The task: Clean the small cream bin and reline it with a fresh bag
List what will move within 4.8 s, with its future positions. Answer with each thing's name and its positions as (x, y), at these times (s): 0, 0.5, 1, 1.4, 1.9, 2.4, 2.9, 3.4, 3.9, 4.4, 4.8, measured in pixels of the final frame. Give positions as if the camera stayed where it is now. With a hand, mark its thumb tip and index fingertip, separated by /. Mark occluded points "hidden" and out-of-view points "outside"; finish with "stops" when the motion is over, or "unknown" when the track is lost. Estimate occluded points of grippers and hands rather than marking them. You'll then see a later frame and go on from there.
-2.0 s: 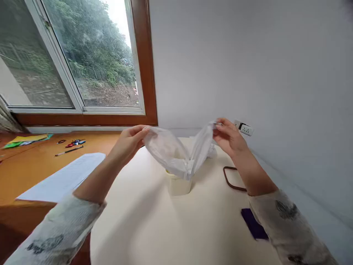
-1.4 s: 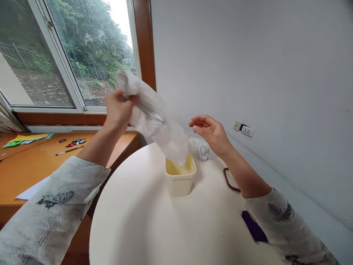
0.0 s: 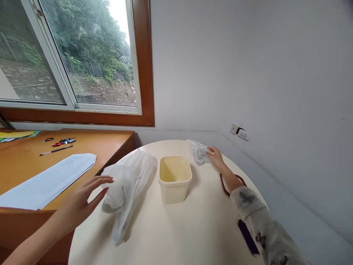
white plastic bag with paper scraps: (200, 153) (197, 151) (203, 154) (210, 172) (209, 219) (207, 234) (210, 236) (218, 242) (216, 240) (221, 239) (221, 236)
left hand: (109, 190)/(115, 183) (160, 192)/(164, 175) (165, 184)/(168, 181) (164, 192)/(170, 184) (205, 226)/(199, 196) (199, 220)/(203, 205) (206, 212)/(204, 213) (213, 216)/(201, 221) (210, 209)/(200, 218) (209, 204)/(205, 219) (211, 209)/(209, 215)
right hand: (206, 153)/(207, 148) (201, 158)/(202, 151) (209, 155)/(208, 155) (218, 166)/(219, 166) (217, 229)/(211, 223) (209, 217)/(205, 206) (217, 215)/(211, 214) (223, 216)/(216, 215) (226, 224)/(219, 221) (227, 223)/(226, 225) (223, 223)/(222, 217)

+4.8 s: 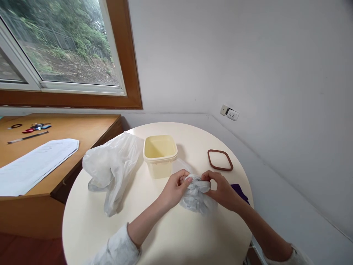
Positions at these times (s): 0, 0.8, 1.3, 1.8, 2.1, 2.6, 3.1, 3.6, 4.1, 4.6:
white plastic bag with paper scraps: (196, 194) (192, 190) (203, 193) (195, 186) (190, 178) (190, 167) (200, 179) (185, 139) (153, 136) (156, 141)
left hand: (194, 178)/(192, 183) (191, 172)/(186, 185) (202, 188)/(194, 201) (196, 177)/(199, 181) (185, 169)/(187, 172) (187, 135)/(190, 137) (197, 187)/(199, 174) (176, 128)/(177, 132) (151, 132)/(151, 134) (153, 149)/(152, 145)
right hand: (204, 188)/(204, 184) (202, 197)/(202, 191) (214, 187)/(216, 188) (201, 190)/(207, 189) (209, 178)/(208, 169) (198, 167)/(199, 170) (203, 157)/(202, 165) (209, 95)/(202, 100) (161, 109)/(164, 115) (159, 117)/(161, 122)

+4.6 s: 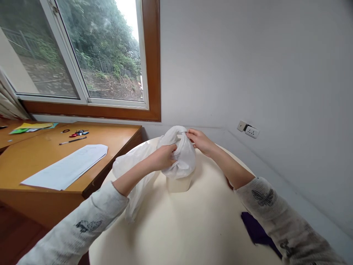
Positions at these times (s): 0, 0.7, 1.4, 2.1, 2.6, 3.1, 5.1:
white plastic bag with paper scraps: (180, 155) (181, 159) (180, 164) (174, 157) (161, 159) (172, 146) (174, 146)
left hand: (177, 161)/(176, 158) (174, 163)/(173, 164) (170, 165)/(170, 167) (170, 144)/(165, 147) (169, 145)/(168, 143) (172, 127)/(177, 125) (122, 121)/(130, 117)
right hand: (185, 134)/(186, 138) (186, 146)/(187, 151) (176, 161)/(178, 163) (179, 160)/(177, 159) (177, 158)/(176, 156) (176, 129)/(176, 125) (226, 157)/(229, 167)

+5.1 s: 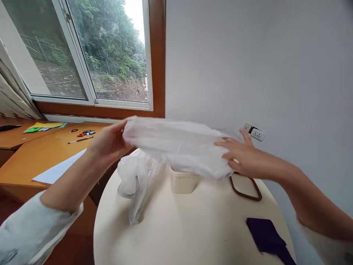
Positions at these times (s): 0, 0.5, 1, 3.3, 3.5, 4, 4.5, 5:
white plastic bag with paper scraps: (179, 147) (181, 189) (184, 179) (184, 199) stops
left hand: (128, 122)/(136, 118) (152, 192)/(152, 169) (176, 167)/(174, 169) (172, 171)/(172, 166) (170, 169)/(165, 158) (186, 193)/(176, 169) (174, 189)/(167, 163) (183, 190)/(178, 190)
right hand: (232, 160)/(235, 171) (219, 186)/(210, 189) unknown

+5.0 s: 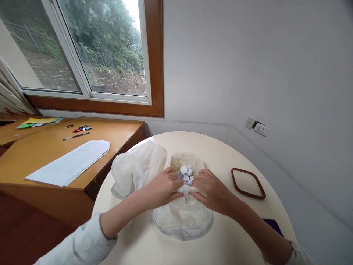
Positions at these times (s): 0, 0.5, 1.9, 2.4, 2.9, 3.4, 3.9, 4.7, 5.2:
brown bin rim ring: (248, 183) (248, 183) (248, 183) (248, 183) (250, 183) (246, 177) (200, 161) (188, 170) (188, 170)
left hand: (183, 194)/(177, 194) (188, 193)/(191, 186) (186, 191)/(188, 193) unknown
right hand: (192, 192)/(194, 193) (194, 196)/(193, 190) (186, 165)/(185, 169) (185, 172)/(186, 175) (238, 176)/(231, 174) (250, 187)/(246, 188) (202, 179)/(194, 177) (203, 167)/(202, 154) (203, 166)/(200, 153)

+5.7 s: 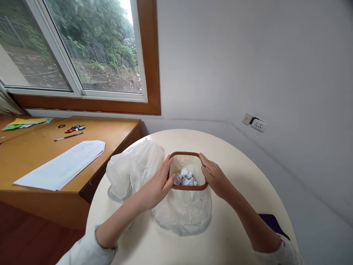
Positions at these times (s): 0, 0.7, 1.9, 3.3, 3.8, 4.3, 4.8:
white plastic bag with paper scraps: (184, 202) (188, 195) (174, 156) (173, 158) stops
small cream bin: (188, 187) (188, 182) (173, 149) (173, 151) stops
brown bin rim ring: (188, 171) (190, 167) (172, 136) stops
purple cloth: (271, 224) (267, 232) (165, 189) (165, 193) stops
left hand: (174, 176)/(175, 157) (181, 185)/(189, 178) (169, 145)/(171, 145) outside/(189, 244) outside/(188, 244) (159, 227)/(155, 237) (156, 234)/(155, 241)
right hand: (203, 166)/(198, 153) (273, 222)/(261, 211) (154, 193)/(164, 181) (214, 260)/(208, 225) (214, 259)/(207, 225) (189, 172)/(183, 167) (176, 145)/(176, 147)

